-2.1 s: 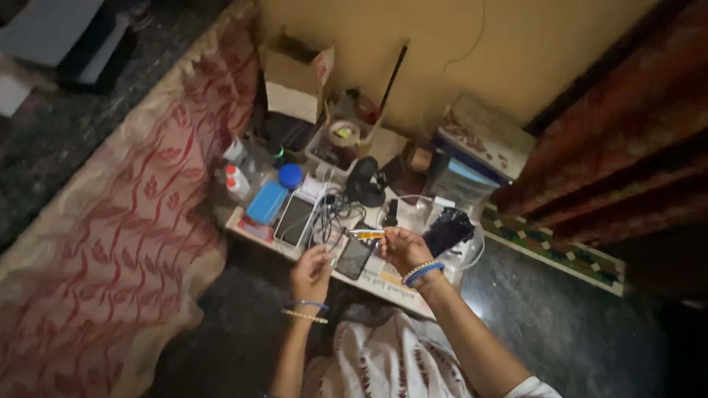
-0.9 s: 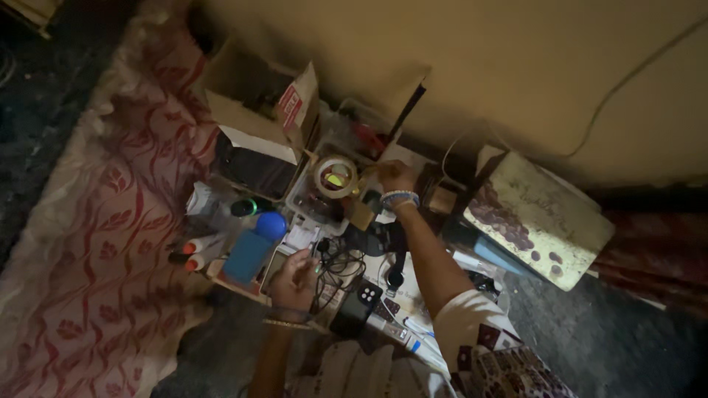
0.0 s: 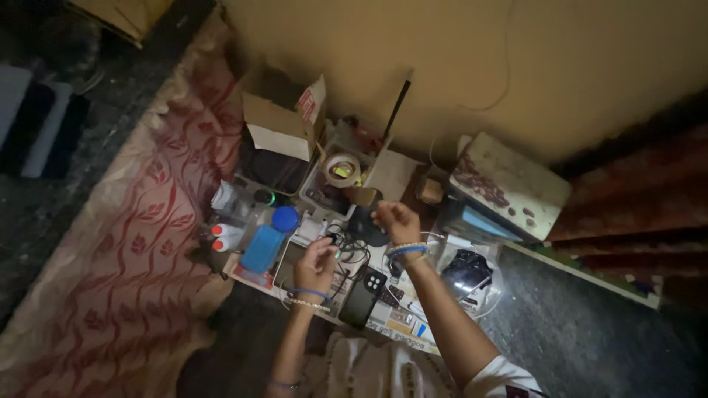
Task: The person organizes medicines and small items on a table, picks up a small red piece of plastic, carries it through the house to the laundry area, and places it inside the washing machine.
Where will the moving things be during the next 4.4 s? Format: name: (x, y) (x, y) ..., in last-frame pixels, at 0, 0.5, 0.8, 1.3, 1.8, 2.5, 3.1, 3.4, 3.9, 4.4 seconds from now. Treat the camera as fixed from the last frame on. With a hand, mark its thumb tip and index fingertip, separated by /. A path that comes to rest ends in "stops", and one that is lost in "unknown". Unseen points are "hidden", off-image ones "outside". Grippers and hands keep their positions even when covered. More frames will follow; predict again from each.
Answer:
left hand: (334, 256)/(330, 241) (341, 313)/(339, 298) (361, 354)/(362, 342) outside outside outside outside outside outside outside
right hand: (386, 206)/(381, 206) (342, 306)/(340, 303) (363, 358)/(362, 349) outside outside outside outside outside outside outside

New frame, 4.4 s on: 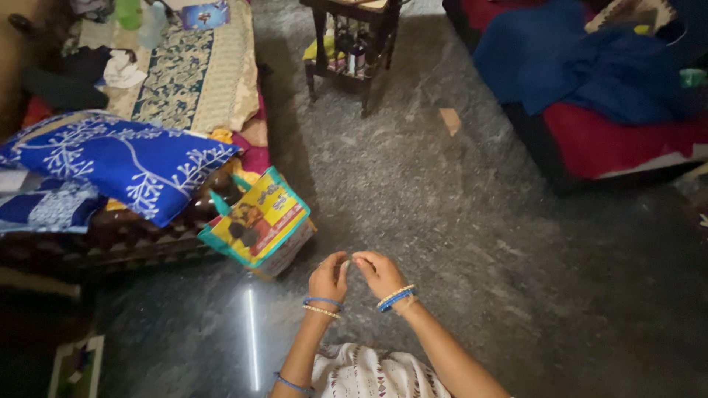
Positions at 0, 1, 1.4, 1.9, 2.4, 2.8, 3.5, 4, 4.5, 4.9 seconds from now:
left hand: (346, 263)/(343, 255) (369, 148)/(367, 142) (351, 120)/(351, 116) (354, 78)/(351, 74) (369, 49)/(366, 46) (369, 29)/(367, 26) outside outside outside outside
right hand: (359, 261)/(354, 256) (396, 155)/(397, 153) (369, 125)/(371, 124) (372, 74)/(372, 74) (387, 49)/(387, 51) (386, 27)/(387, 29) outside outside outside outside

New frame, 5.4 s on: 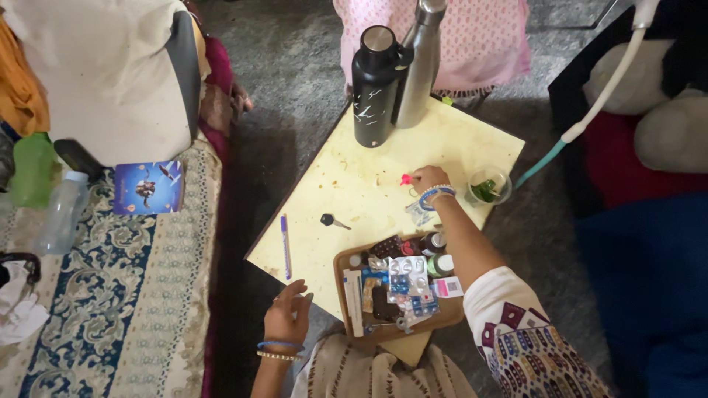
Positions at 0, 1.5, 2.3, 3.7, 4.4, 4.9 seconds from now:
small red plastic piece: (406, 179) (164, 335) (68, 361) (181, 161) (241, 127) (246, 131)
left hand: (306, 299)/(302, 284) (178, 332)/(168, 319) (93, 360)/(102, 340) (197, 178)/(191, 156) (242, 138)/(247, 121) (248, 147)/(255, 127)
right hand: (410, 180)/(412, 176) (185, 342)/(182, 333) (73, 374)/(59, 353) (197, 168)/(197, 161) (257, 147)/(264, 141) (253, 151)/(269, 140)

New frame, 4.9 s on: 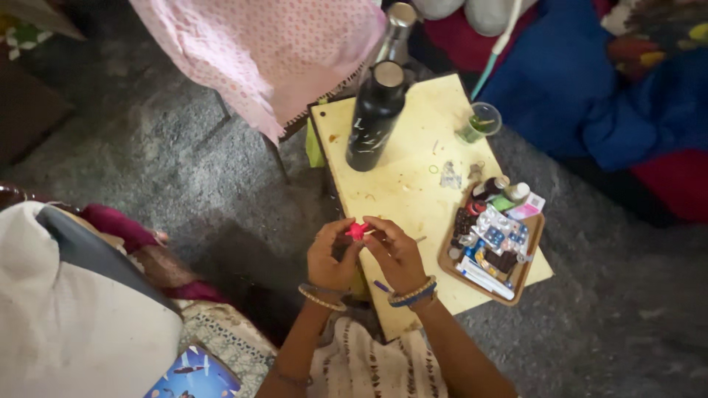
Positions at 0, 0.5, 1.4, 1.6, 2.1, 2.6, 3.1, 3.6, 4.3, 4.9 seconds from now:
small red plastic piece: (356, 230) (377, 230) (267, 146) (250, 130) (174, 58) (67, 31) outside outside outside outside
left hand: (361, 242)/(352, 221) (376, 240)/(372, 222) (266, 160)/(264, 133) (250, 140)/(250, 121) (179, 64)/(172, 55) (74, 37)/(70, 30) outside outside outside outside
right hand: (368, 240)/(366, 221) (386, 236)/(384, 224) (280, 152)/(280, 150) (261, 132)/(260, 131) (187, 54)/(186, 58) (82, 26)/(82, 27) outside outside outside outside

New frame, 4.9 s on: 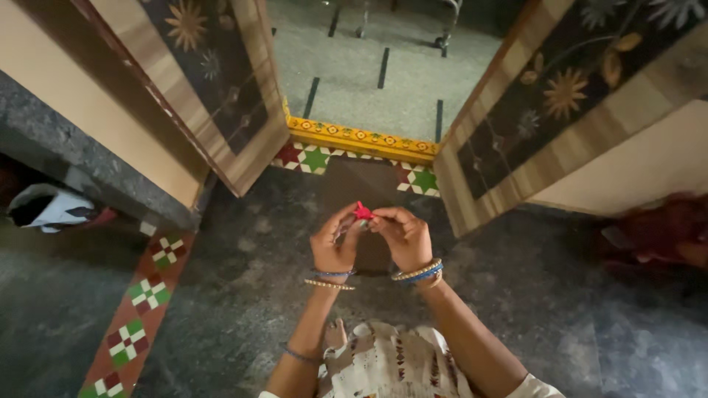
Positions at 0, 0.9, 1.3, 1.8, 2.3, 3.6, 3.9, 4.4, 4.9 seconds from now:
small red plastic piece: (362, 212) (364, 80) (376, 59) outside outside outside outside outside outside
left hand: (360, 223)/(355, 204) (364, 89)/(351, 65) (376, 65)/(369, 48) outside outside outside outside outside outside
right hand: (375, 220)/(372, 213) (375, 83)/(370, 83) (387, 58)/(380, 59) (377, 2)/(372, 4) outside outside outside outside outside

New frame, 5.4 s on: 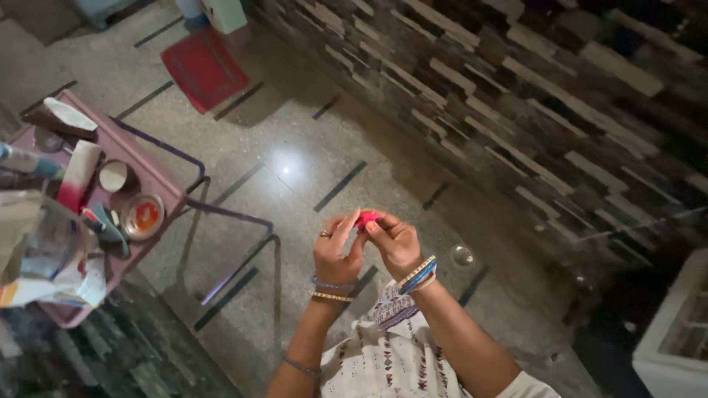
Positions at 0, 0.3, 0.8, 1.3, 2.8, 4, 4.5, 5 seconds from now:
small red plastic piece: (367, 219) (336, 152) (277, 81) (189, 10) outside outside outside outside
left hand: (364, 231)/(357, 210) (334, 163)/(324, 142) (280, 93)/(264, 72) (186, 17)/outside outside outside outside outside
right hand: (372, 225)/(363, 215) (342, 162)/(334, 151) (283, 87)/(276, 88) (202, 16)/(196, 19) outside outside outside outside

